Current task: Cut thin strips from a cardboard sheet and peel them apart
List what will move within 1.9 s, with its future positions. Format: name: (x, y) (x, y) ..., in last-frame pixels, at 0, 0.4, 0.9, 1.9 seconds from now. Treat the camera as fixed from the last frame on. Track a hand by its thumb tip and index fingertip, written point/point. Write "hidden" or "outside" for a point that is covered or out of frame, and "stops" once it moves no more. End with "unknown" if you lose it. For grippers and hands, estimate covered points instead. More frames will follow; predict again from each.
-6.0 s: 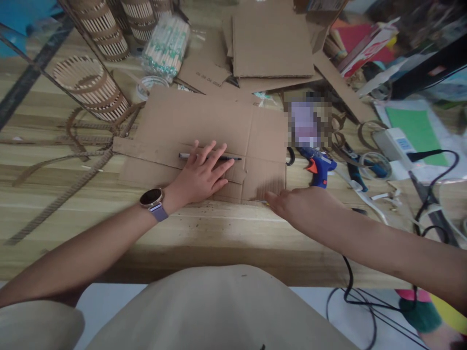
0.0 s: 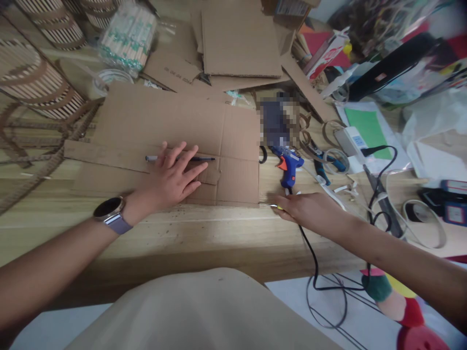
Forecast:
yellow and black utility knife: (279, 207) (279, 207) (293, 199) (208, 198)
left hand: (198, 182)/(208, 166) (197, 182)/(208, 165) (198, 181)/(209, 165) (194, 172)/(202, 164)
right hand: (277, 208)/(274, 201) (280, 209)/(277, 204) (283, 202)/(290, 201) (210, 199)/(211, 192)

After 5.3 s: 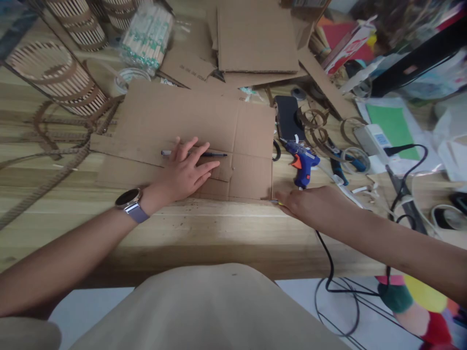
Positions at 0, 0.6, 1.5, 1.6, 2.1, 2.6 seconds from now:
yellow and black utility knife: (280, 204) (289, 204) (303, 207) (306, 201) (216, 192) (212, 192)
left hand: (208, 172)/(217, 165) (208, 172)/(217, 164) (208, 172)/(217, 166) (208, 171)/(217, 165) (190, 152)/(201, 149) (190, 153)/(201, 150)
right hand: (289, 201)/(281, 199) (291, 205)/(290, 204) (301, 205)/(300, 200) (304, 205)/(304, 201) (215, 196)/(222, 191) (216, 195)/(219, 194)

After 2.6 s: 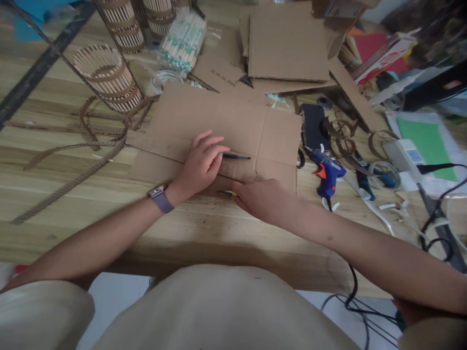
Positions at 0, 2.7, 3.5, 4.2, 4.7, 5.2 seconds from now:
yellow and black utility knife: (233, 193) hidden (313, 217) (313, 211) (318, 181) (219, 197)
large creased cardboard sheet: (222, 139) (222, 139) (222, 139) (223, 146) (235, 152) (231, 148)
long flat cardboard strip: (185, 153) (185, 153) (185, 153) (187, 154) (204, 170) (206, 171)
left hand: (218, 154)/(227, 152) (225, 167)/(230, 157) (226, 167)/(231, 157) (228, 165)/(233, 154) (198, 172)/(202, 160) (203, 181)/(207, 158)

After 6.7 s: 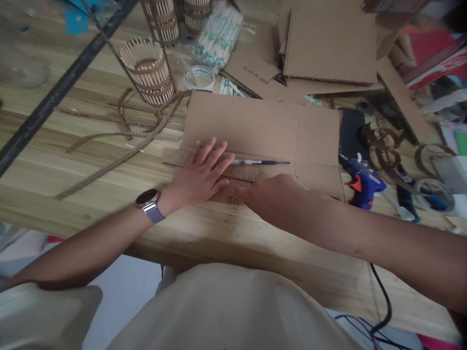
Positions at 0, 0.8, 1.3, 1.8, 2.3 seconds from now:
yellow and black utility knife: hidden hidden (261, 202) (274, 204) (303, 198)
right hand: (260, 200)/(243, 195) (276, 198)/(259, 201) (282, 198)/(263, 197) (293, 198)/(269, 197) (296, 202)/(285, 195)

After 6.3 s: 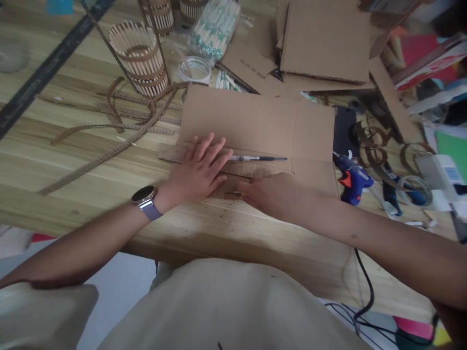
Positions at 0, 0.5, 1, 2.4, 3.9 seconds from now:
yellow and black utility knife: (240, 193) (254, 197) hidden (224, 195) (271, 197)
right hand: (246, 193)/(243, 192) (275, 194)/(253, 190) unknown

